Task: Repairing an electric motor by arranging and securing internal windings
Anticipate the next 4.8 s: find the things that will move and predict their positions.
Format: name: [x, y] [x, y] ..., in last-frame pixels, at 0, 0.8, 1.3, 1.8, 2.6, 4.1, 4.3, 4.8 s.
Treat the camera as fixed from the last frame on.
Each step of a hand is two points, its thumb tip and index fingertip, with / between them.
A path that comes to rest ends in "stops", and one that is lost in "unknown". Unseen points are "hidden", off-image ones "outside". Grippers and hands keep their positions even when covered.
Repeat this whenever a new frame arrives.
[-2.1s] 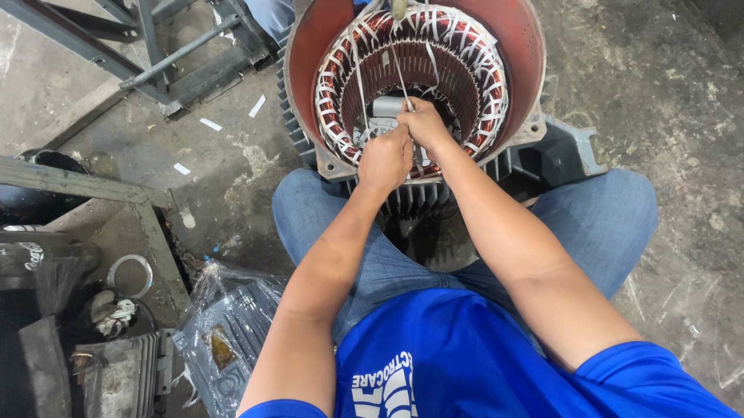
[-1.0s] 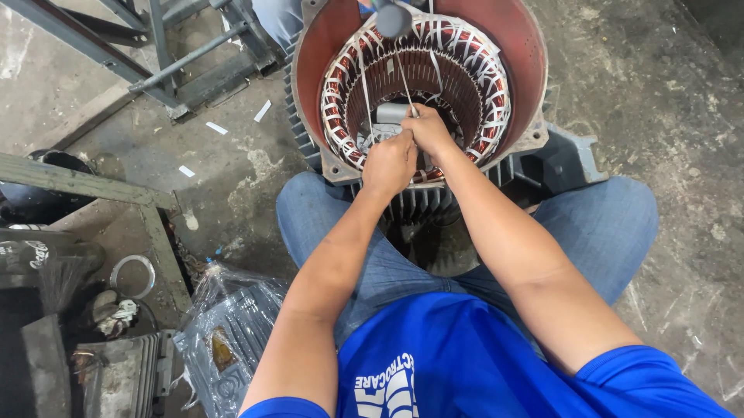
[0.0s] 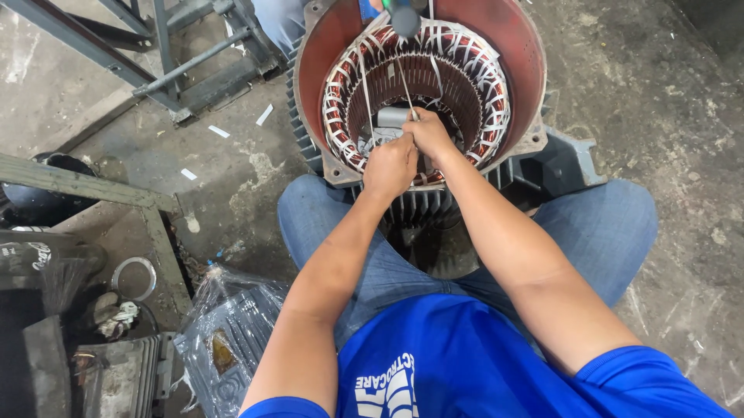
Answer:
white lacing tape: [406, 86] [405, 86] [406, 85] [406, 87] [413, 83] [392, 83] [379, 88] [381, 86]
pale flat stick tool: [415, 116] [414, 115] [415, 114] [415, 114] [427, 109] [488, 111] [475, 106] [478, 116]
left hand: [411, 150]/[409, 149] [411, 149]/[409, 149] [410, 148]/[409, 147] [411, 147]/[411, 145] [405, 129]/[406, 124] [423, 129]/[418, 121] [388, 134]/[387, 133] [390, 126]/[389, 128]
right hand: [404, 133]/[406, 131] [406, 131]/[407, 130] [406, 130]/[408, 129] [406, 130]/[407, 128] [428, 113]/[421, 99] [489, 126]/[487, 100] [478, 120]/[475, 92] [468, 126]/[473, 120]

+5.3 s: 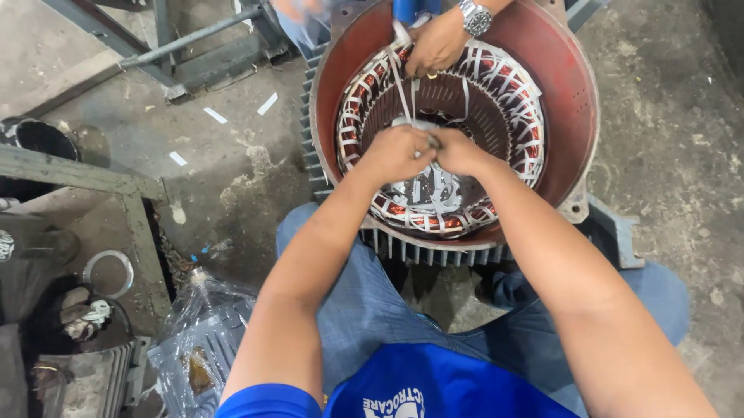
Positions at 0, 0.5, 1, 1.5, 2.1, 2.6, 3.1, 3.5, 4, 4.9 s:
white lacing tape: [406, 104] [400, 208] [412, 99] [419, 96] [423, 91] [421, 114] [419, 122] [424, 130] [424, 131] [425, 150]
pale flat stick tool: [431, 142] [382, 251] [458, 203] [419, 129] [436, 119] [425, 151] [427, 154] [428, 161] [433, 157] [433, 171]
left hand: [432, 154]/[418, 161] [418, 115]/[409, 116] [402, 126]/[399, 126] [408, 157]/[412, 157] [425, 145]/[420, 155] [422, 191]/[418, 184] [427, 192]/[420, 193] [428, 194]/[418, 199] [425, 193]/[419, 195] [422, 208]/[416, 214]
right hand: [427, 153]/[425, 144] [394, 264]/[390, 239] [451, 232]/[446, 201] [419, 133]/[409, 127] [435, 126]/[432, 127] [405, 165]/[406, 161] [412, 158]/[412, 155] [404, 162]/[407, 163] [411, 171]/[427, 169] [421, 186]/[430, 183]

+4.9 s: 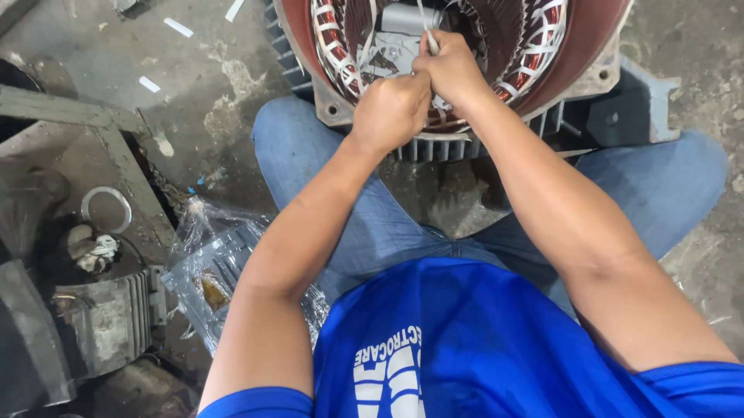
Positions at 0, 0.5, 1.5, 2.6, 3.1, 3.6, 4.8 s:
white lacing tape: [422, 14] outside outside outside [421, 4] outside outside
pale flat stick tool: [432, 44] [435, 45] [433, 48] [439, 37] [448, 32] [434, 40] [433, 43]
left hand: [421, 93]/[415, 101] [424, 91]/[415, 100] [426, 90]/[416, 103] [423, 90]/[420, 88] [431, 90]/[428, 89] [422, 87]/[413, 98] [427, 89]/[415, 103]
right hand: [420, 68]/[430, 60] [422, 67]/[431, 60] [414, 65]/[421, 67] [422, 56]/[425, 56] [430, 56]/[435, 47] [420, 61]/[434, 59] [416, 63]/[421, 63]

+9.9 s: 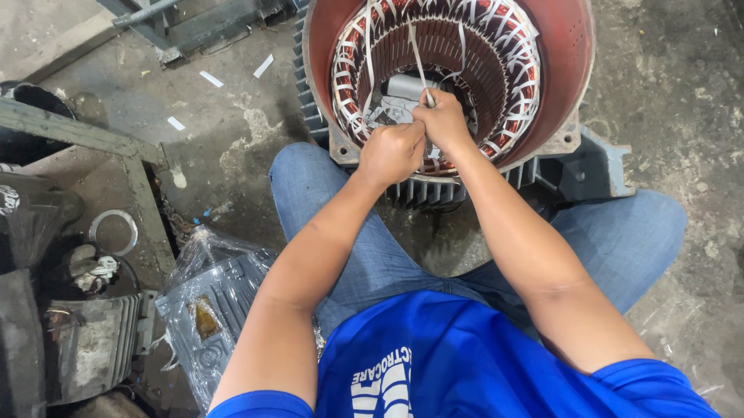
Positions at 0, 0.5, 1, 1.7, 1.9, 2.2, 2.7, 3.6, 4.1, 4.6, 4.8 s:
white lacing tape: [418, 63] [419, 63] [423, 57] [418, 47] [420, 48] [424, 57] [385, 54] outside [404, 43] [391, 39] [382, 48]
pale flat stick tool: [430, 100] [430, 100] [436, 97] [431, 101] [434, 100] [437, 101] [510, 131] [486, 128] [487, 133] [407, 71] [408, 71]
left hand: [420, 134]/[414, 146] [419, 135]/[415, 145] [424, 133]/[418, 141] [421, 63]/[423, 71] [423, 67]/[425, 68] [424, 56]/[423, 56] [397, 15]/[405, 15] [391, 48]/[408, 23] [441, 113]/[438, 103] [421, 103]/[414, 101] [398, 98]/[394, 107]
right hand: [416, 115]/[421, 117] [417, 116]/[420, 116] [423, 113]/[425, 115] [422, 115]/[426, 117] [422, 113]/[427, 116] [422, 109]/[427, 103] [509, 137]/[523, 123] [487, 131]/[484, 114] [485, 140]/[485, 121] [412, 66]/[413, 83] [398, 77]/[401, 86]

